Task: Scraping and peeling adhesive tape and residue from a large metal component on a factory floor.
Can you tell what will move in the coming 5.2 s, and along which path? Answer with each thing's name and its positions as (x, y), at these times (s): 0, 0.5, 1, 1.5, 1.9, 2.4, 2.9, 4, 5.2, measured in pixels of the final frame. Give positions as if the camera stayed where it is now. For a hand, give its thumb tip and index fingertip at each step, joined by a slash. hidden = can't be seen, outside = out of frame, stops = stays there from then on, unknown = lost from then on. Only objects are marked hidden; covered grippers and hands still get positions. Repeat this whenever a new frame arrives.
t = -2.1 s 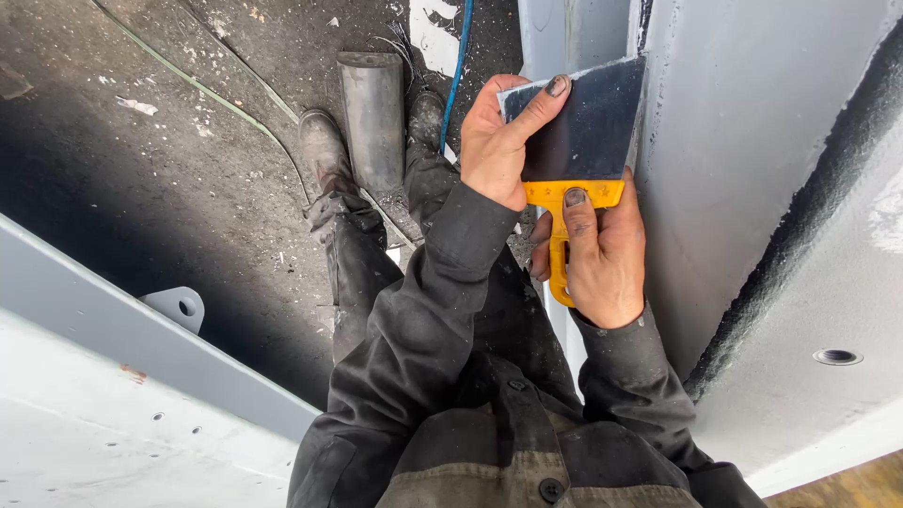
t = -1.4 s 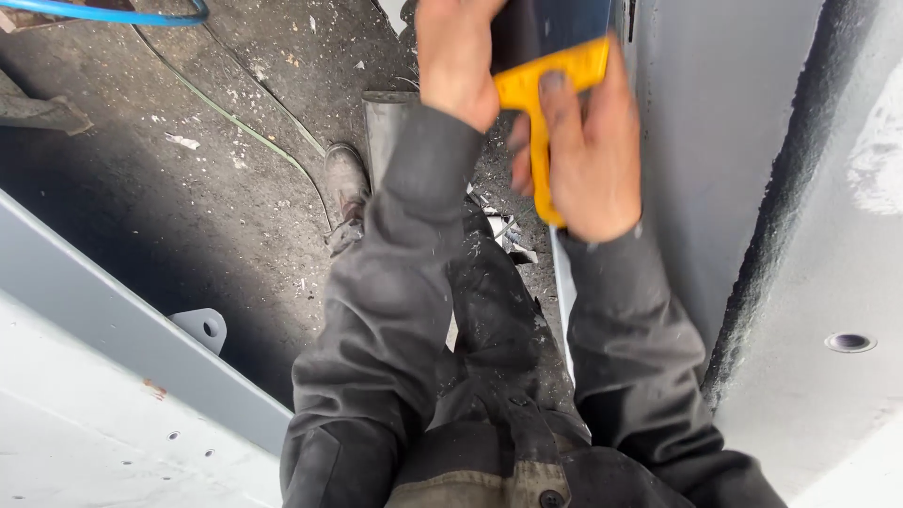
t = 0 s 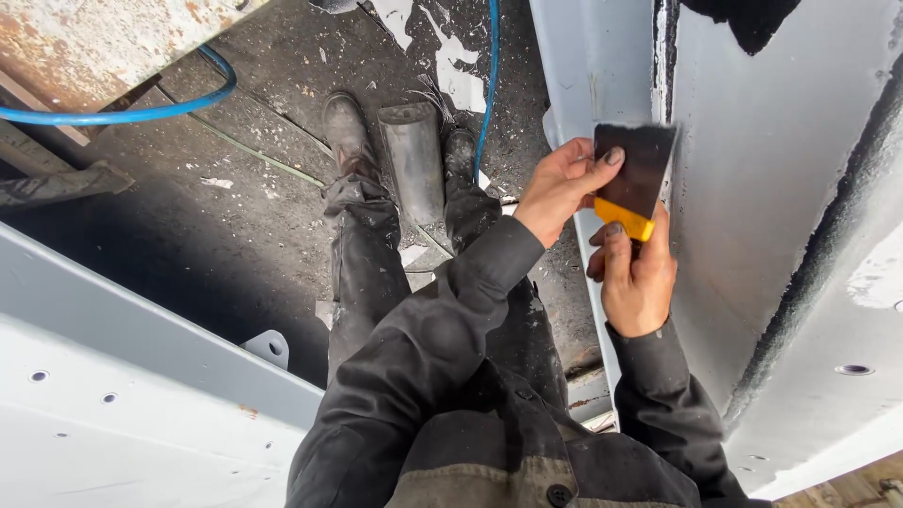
yellow-handled metal scraper: (628, 190) (608, 230) (610, 222) (594, 184) (611, 219) (599, 134) (614, 209) (608, 121) (752, 211)
left hand: (614, 157)/(607, 153) (601, 204)/(586, 191) (589, 188)/(573, 182) (567, 150)/(554, 127) (586, 188)/(576, 175) (562, 94)/(554, 71) (590, 176)/(581, 171) (566, 78)/(563, 63) (449, 174)/(454, 166)
right hand: (620, 226)/(637, 188) (616, 254)/(607, 247) (623, 253)/(617, 246) (609, 221)/(603, 192) (619, 256)/(615, 237) (611, 171)/(605, 143) (628, 240)/(615, 231) (611, 158)/(605, 124) (700, 262)/(712, 223)

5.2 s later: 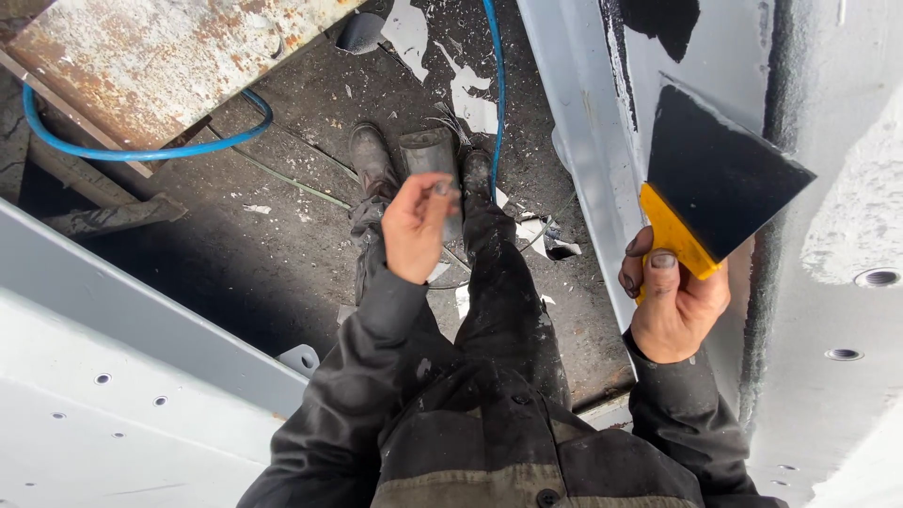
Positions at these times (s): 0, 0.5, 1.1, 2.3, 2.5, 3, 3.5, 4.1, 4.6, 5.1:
yellow-handled metal scraper: (705, 202) (683, 157) (657, 132) (639, 76) outside (671, 222) (719, 214) (725, 214) (695, 199) (658, 121)
left hand: (444, 185)/(448, 178) (325, 238)/(341, 240) (286, 294)/(300, 294) (272, 291)/(285, 290) (233, 311)/(249, 315) (244, 317)/(256, 312) (231, 366)/(234, 357) (227, 345)/(231, 335) (196, 267)/(222, 281) (196, 286)/(237, 291)
right hand: (663, 251)/(673, 215) (650, 206)/(646, 183) (622, 172)/(637, 143) (603, 123)/(602, 96) outside (644, 269)/(675, 228) (677, 266)/(716, 224) (679, 265)/(756, 226) (669, 220)/(745, 181) (629, 168)/(683, 111)

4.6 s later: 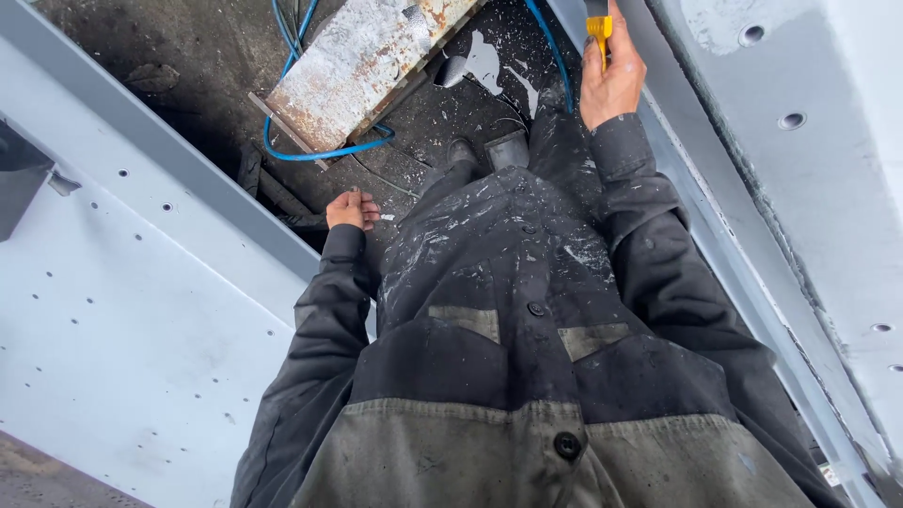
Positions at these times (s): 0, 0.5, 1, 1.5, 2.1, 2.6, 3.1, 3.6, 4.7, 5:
yellow-handled metal scraper: (598, 23) outside outside outside outside outside (626, 16) outside outside outside
left hand: (354, 188)/(367, 198) (357, 176)/(376, 183) outside outside (387, 45)/(392, 17) (518, 4)/(524, 12) outside/(622, 11) outside outside outside
right hand: (598, 47)/outside (578, 34)/outside (591, 1)/outside outside outside (551, 15)/outside (589, 30)/outside (577, 9)/outside outside outside

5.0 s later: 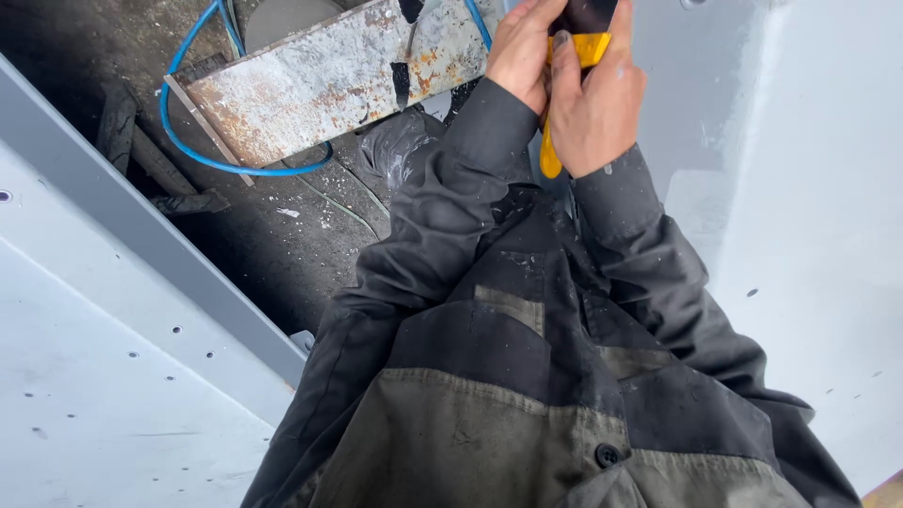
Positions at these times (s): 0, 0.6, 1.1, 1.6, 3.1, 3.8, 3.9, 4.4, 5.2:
yellow-handled metal scraper: (578, 40) (539, 142) (587, 218) (601, 190) (576, 121) (593, 227) (601, 219) (595, 229) (586, 188)
left hand: outside (496, 132)/(505, 126) (562, 197)/(565, 187) (585, 165)/(592, 173) (553, 94)/(577, 92) (556, 121)/(566, 113) (530, 110)/(530, 88) (555, 126)/(545, 111) (569, 161)/(580, 166)
right hand: (565, 41)/outside (532, 212)/(544, 188) (577, 262)/(586, 238) (596, 239)/(596, 218) (558, 172)/(557, 157) (595, 272)/(594, 245) (600, 266)/(595, 245) (595, 272)/(589, 271) (568, 236)/(569, 216)

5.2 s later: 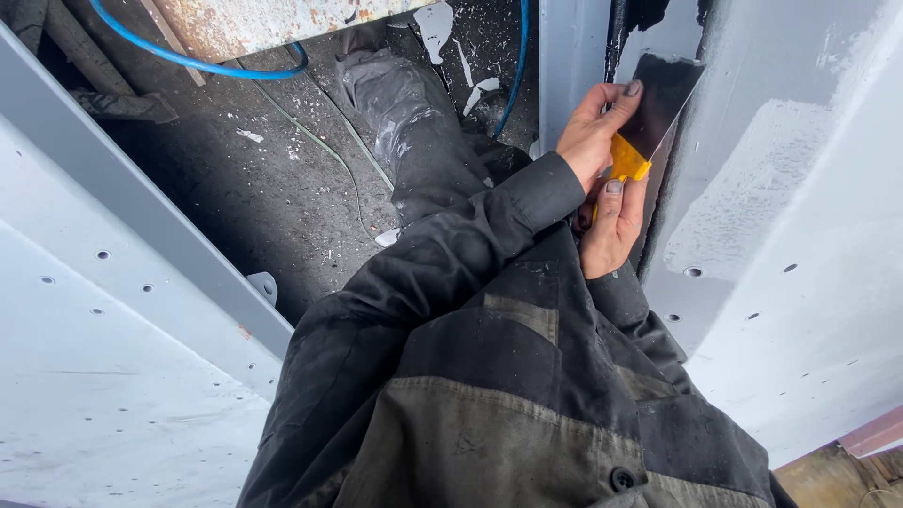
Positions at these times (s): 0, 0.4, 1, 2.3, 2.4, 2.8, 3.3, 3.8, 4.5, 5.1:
yellow-handled metal scraper: (645, 130) (647, 105) (649, 78) (656, 129) (656, 119) (655, 118) (657, 121) (651, 110) (661, 62) outside
left hand: (630, 91)/(636, 103) (631, 59)/(640, 73) (620, 28)/(618, 11) unknown
right hand: (615, 188)/(618, 163) (615, 157)/(603, 153) (624, 131)/(616, 132) (633, 185)/(639, 156) (634, 174)/(643, 145) (631, 170)/(640, 143) (628, 177)/(642, 146) (606, 163)/(640, 138) (620, 118)/(643, 95) (644, 27)/outside

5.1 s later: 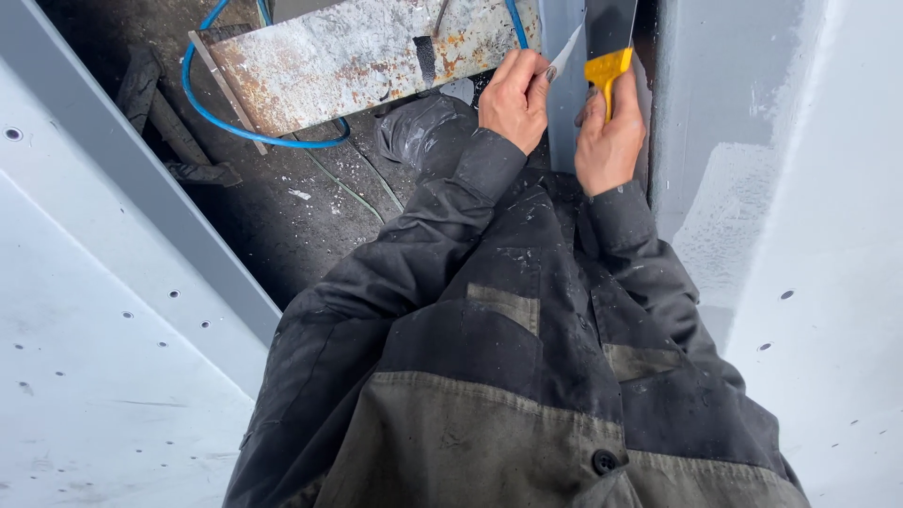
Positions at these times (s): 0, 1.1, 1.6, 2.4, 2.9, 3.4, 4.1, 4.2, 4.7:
yellow-handled metal scraper: (610, 45) (640, 165) (634, 88) (619, 166) (614, 169) (591, 191) (581, 249) (580, 263) (515, 345)
left hand: (542, 70)/(544, 68) (624, 143)/(618, 135) (618, 53)/(621, 74) (578, 39)/(582, 49) (585, 42)/(583, 44) (558, 42)/(565, 50) (322, 48)/(331, 61) (281, 52)/(296, 56) (400, 244)/(381, 219)
right hand: (604, 95)/(616, 60) (609, 215)/(638, 183) (600, 143)/(631, 105) (609, 216)/(627, 177) (601, 217)/(621, 183) (583, 237)/(598, 208) (560, 283)/(571, 268) (555, 299)/(570, 282) (484, 349)/(508, 352)

